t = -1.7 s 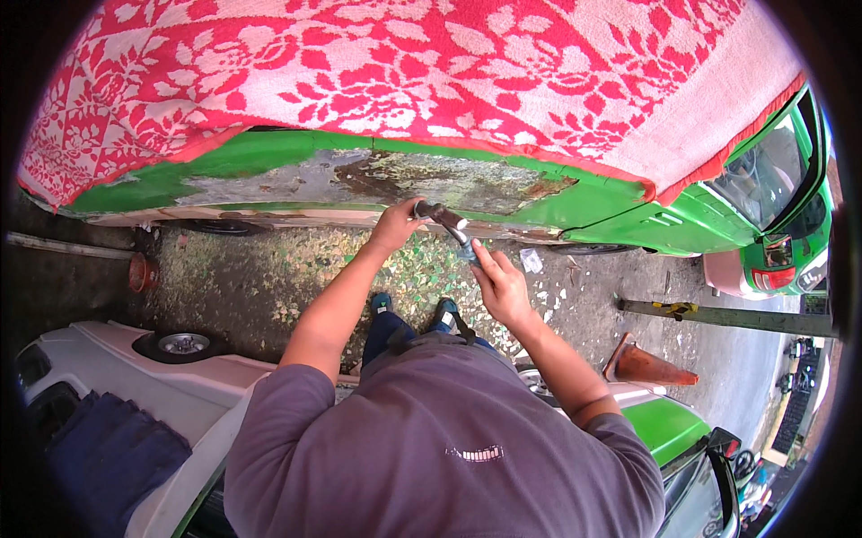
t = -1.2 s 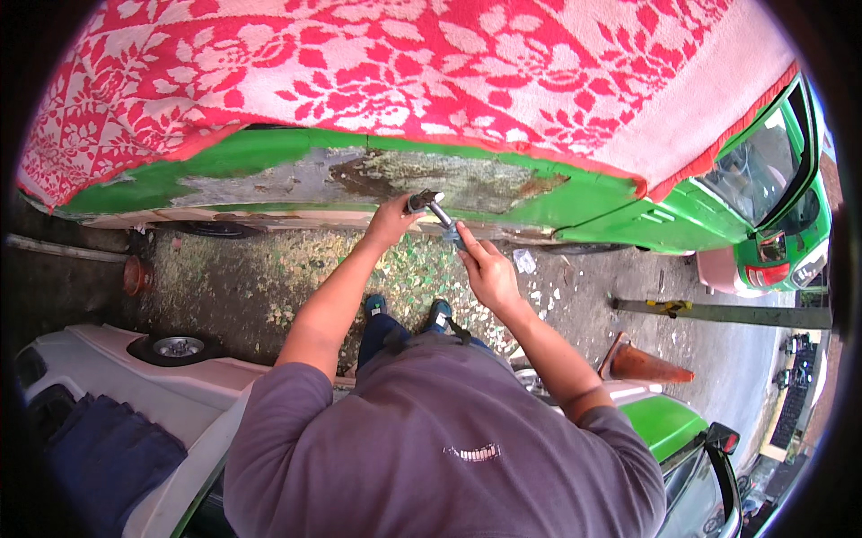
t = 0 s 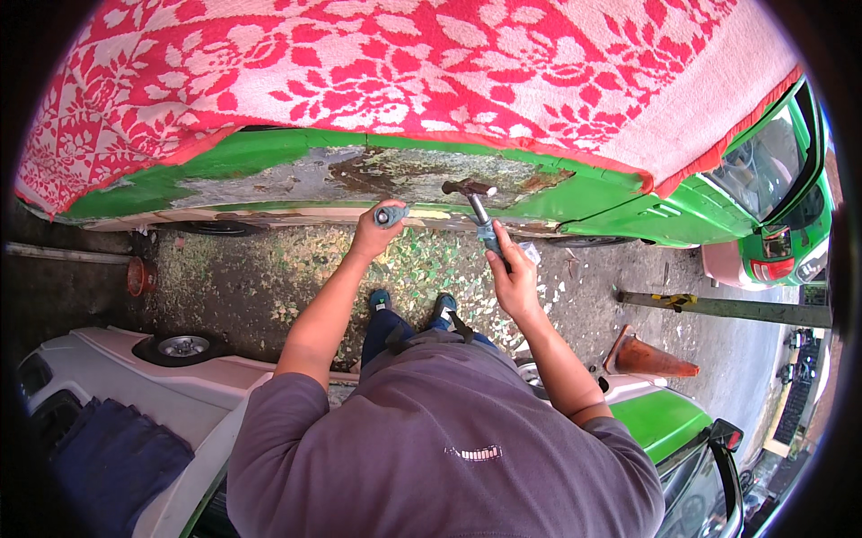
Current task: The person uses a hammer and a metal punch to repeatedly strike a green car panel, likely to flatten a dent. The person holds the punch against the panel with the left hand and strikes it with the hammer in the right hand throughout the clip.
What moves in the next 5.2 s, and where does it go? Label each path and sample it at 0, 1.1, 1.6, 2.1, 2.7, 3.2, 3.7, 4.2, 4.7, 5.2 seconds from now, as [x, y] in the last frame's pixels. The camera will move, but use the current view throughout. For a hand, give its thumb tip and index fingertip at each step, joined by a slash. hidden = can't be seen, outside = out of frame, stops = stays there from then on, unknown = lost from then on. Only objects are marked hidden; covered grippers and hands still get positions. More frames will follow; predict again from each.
claw hammer with taped handle: [483, 223] [440, 223] [435, 219] [443, 210] [479, 204] [487, 223] [486, 223] [485, 224] [487, 224] [484, 237]
metal punch with blue taped grip: [391, 215] [407, 208] [403, 201] [409, 196] [397, 212] [421, 239] [419, 238] [414, 236] [414, 237] [433, 218]
left hand: [403, 220]/[402, 206] [414, 219]/[411, 204] [415, 210]/[415, 196] [419, 211]/[415, 195] [407, 219]/[405, 205] [415, 243]/[426, 224] [409, 241]/[424, 221] [405, 240]/[421, 220] [405, 239]/[421, 220] [425, 227]/[434, 207]
right hand: [490, 254]/[497, 220] [460, 255]/[449, 223] [462, 252]/[452, 222] [463, 246]/[457, 213] [487, 239]/[491, 204] [495, 255]/[500, 222] unknown

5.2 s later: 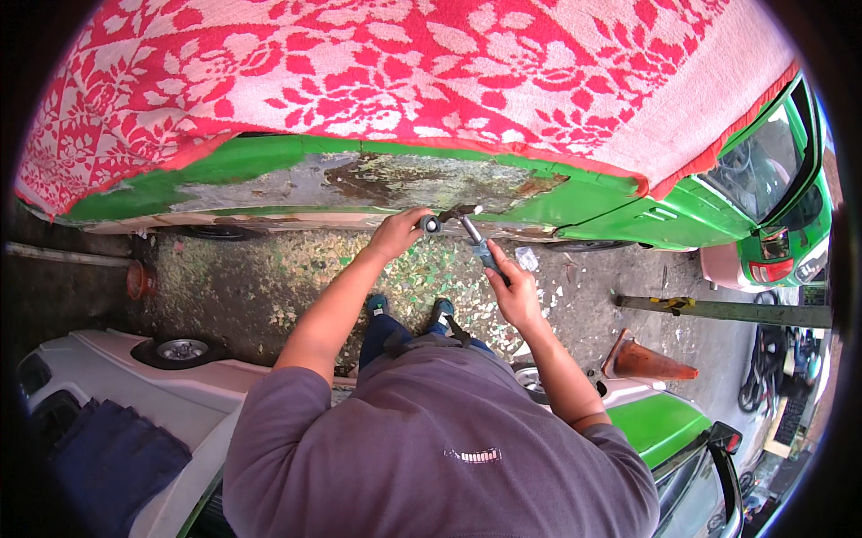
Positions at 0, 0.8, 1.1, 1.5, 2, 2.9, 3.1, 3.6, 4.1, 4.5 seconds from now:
claw hammer with taped handle: [478, 242] [475, 232] [485, 234] [461, 221] [504, 223] [493, 239] [494, 242] [486, 241] [454, 232] [446, 224]
metal punch with blue taped grip: [428, 223] [431, 210] [430, 209] [424, 200] [402, 195] [385, 214] [383, 224] [398, 227] [412, 205] [413, 206]
left hand: [421, 232]/[430, 212] [428, 220]/[429, 198] [430, 219]/[429, 198] [429, 215]/[426, 197] [412, 209]/[407, 196] [403, 212]/[395, 207] [401, 220]/[391, 215] [413, 228]/[403, 218] [426, 211]/[418, 197] [427, 217]/[418, 201]
right hand: [489, 272]/[491, 241] [482, 264]/[484, 232] [487, 265]/[494, 233] [476, 259]/[476, 226] [503, 257]/[515, 227] [498, 275]/[505, 245] [499, 276]/[507, 245] [494, 273]/[502, 242] [465, 265]/[464, 230] [462, 256]/[460, 222]

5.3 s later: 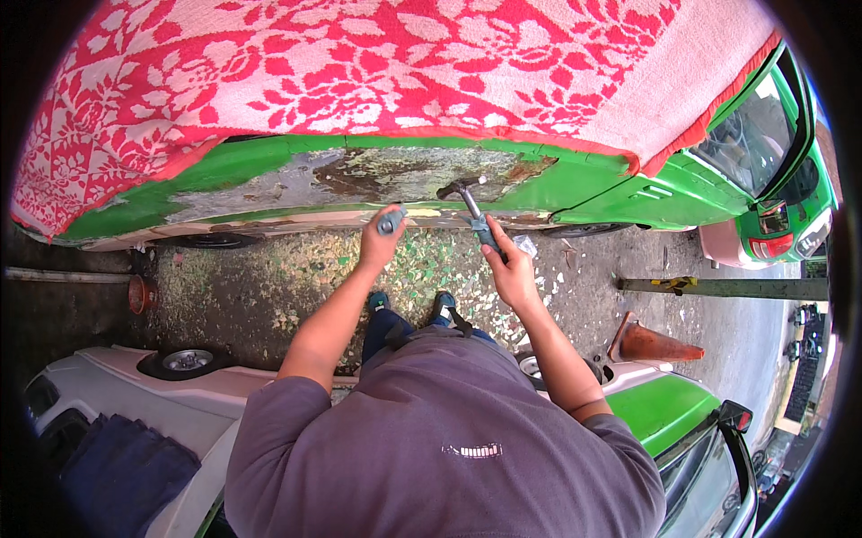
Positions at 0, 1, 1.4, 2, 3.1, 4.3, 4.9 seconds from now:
claw hammer with taped handle: [477, 218] [443, 211] [415, 219] [490, 226] [487, 234] [432, 227] [435, 219]
metal punch with blue taped grip: [391, 221] [387, 204] [391, 206] [372, 223] [379, 229] [403, 205] [404, 193]
left hand: [406, 225]/[398, 212] [400, 209]/[386, 200] [401, 209]/[393, 198] [387, 226]/[379, 215] [390, 235]/[391, 218] [408, 220]/[412, 200] [407, 207]/[411, 195]
right hand: [484, 252]/[489, 219] [457, 245]/[457, 208] [428, 255]/[424, 218] [487, 259]/[501, 227] [487, 268]/[499, 238] [441, 263]/[442, 228] [445, 254]/[444, 221]

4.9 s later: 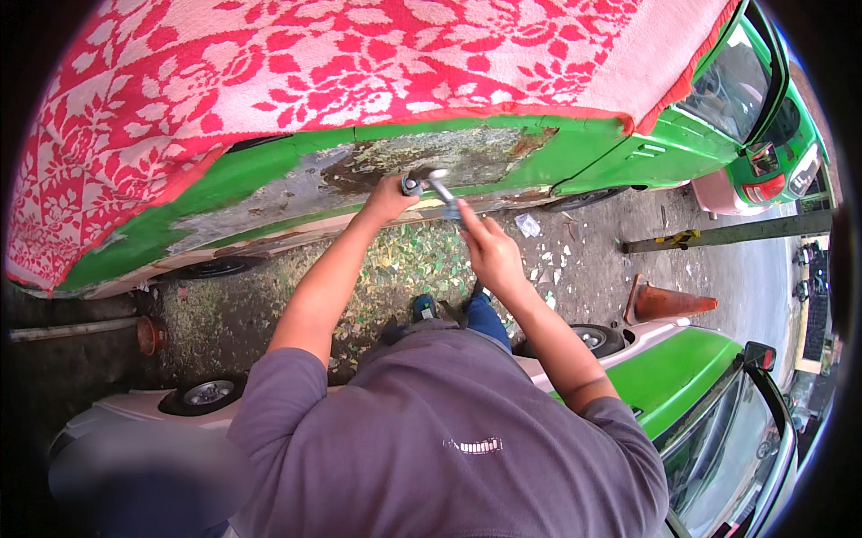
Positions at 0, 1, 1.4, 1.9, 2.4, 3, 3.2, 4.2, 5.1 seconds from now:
claw hammer with taped handle: [450, 203] [481, 201] [490, 209] [490, 209] [449, 210] [447, 201] [468, 202] [483, 201] [490, 204]
metal punch with blue taped grip: [409, 186] [385, 205] [392, 207] [408, 202] [416, 196] [416, 191] [407, 203] [399, 195] [392, 188]
left hand: [415, 199]/[417, 186] [395, 214]/[399, 198] [400, 217]/[406, 201] [412, 213]/[419, 197] [429, 204]/[427, 186] [424, 202]/[418, 189] [415, 214]/[413, 200] [413, 206]/[412, 191] [407, 201]/[405, 187]
right hand: [465, 236]/[459, 204] [489, 237]/[495, 202] [494, 242]/[504, 209] [497, 244]/[505, 211] [472, 244]/[465, 210] [472, 234]/[466, 199] [478, 238]/[479, 202] [491, 235]/[499, 201] [496, 238]/[504, 204]

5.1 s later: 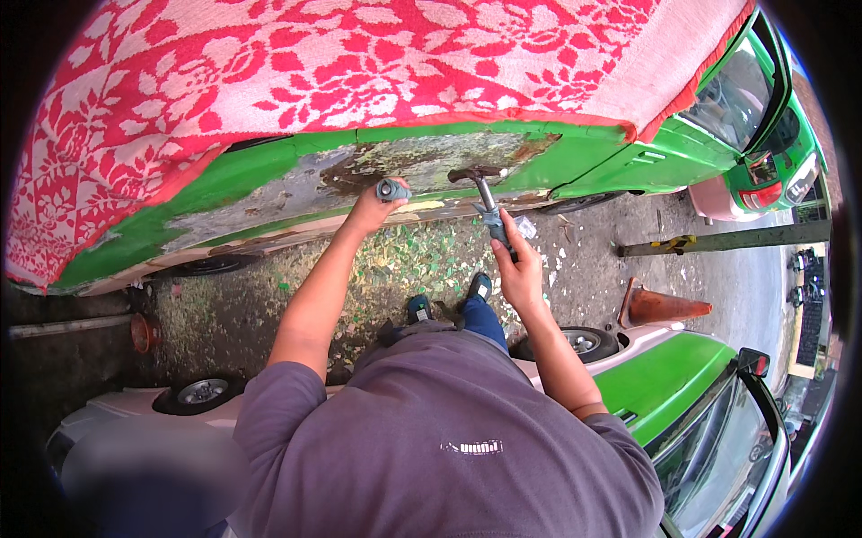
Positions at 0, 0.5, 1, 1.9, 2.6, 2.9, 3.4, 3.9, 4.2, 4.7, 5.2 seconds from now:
claw hammer with taped handle: [490, 208] [483, 204] [493, 212] [468, 244] [461, 247] [462, 252] [461, 286] [451, 271] [451, 270] [445, 264] [443, 251]
metal punch with blue taped grip: [391, 190] [399, 183] [367, 240] [395, 250] [392, 242] [401, 248] [410, 244] [405, 241] [405, 237] [404, 237] [406, 229]
left hand: [406, 202]/[404, 189] [411, 198]/[408, 184] [379, 239]/[371, 228] [407, 251]/[402, 238] [396, 247]/[402, 230] [394, 258]/[410, 245] [404, 252]/[418, 241] [401, 246]/[415, 235] [401, 247]/[416, 235] [400, 243]/[414, 233] [400, 234]/[412, 224]
right hand: [495, 242]/[505, 208] [486, 238]/[495, 207] [495, 245]/[504, 217] [478, 273]/[481, 243] [474, 277]/[476, 250] [475, 279]/[475, 251] [478, 296]/[480, 277] [471, 278]/[469, 262] [470, 276]/[466, 259] [465, 273]/[464, 255] [462, 266]/[463, 250]

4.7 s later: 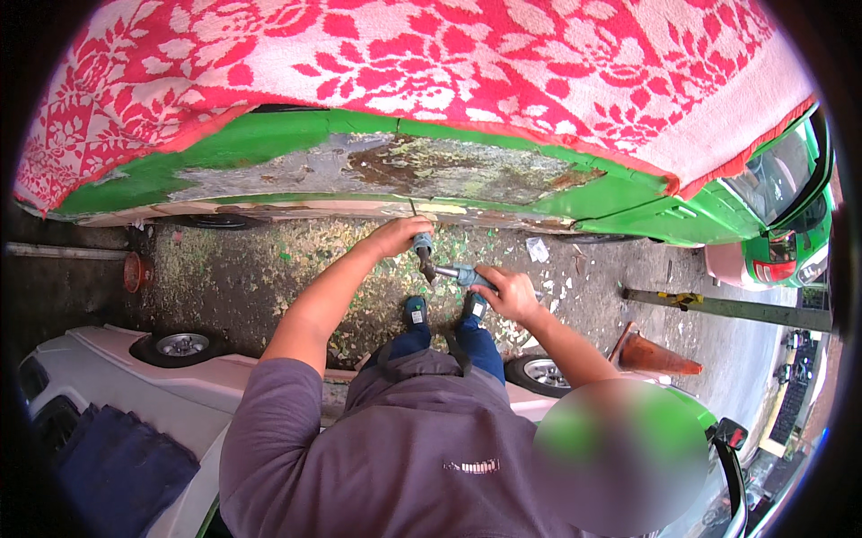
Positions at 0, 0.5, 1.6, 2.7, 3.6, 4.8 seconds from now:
claw hammer with taped handle: [458, 274] [458, 261] [458, 263] [478, 270] [464, 285] [474, 285]
metal punch with blue taped grip: [420, 235] [425, 228] [424, 231] [426, 246] [427, 240] [439, 235]
right hand: [476, 288]/[479, 270] [475, 280]/[479, 263] [473, 281]/[480, 262] [486, 290]/[495, 274] [476, 302]/[482, 284] [486, 300]/[492, 284]

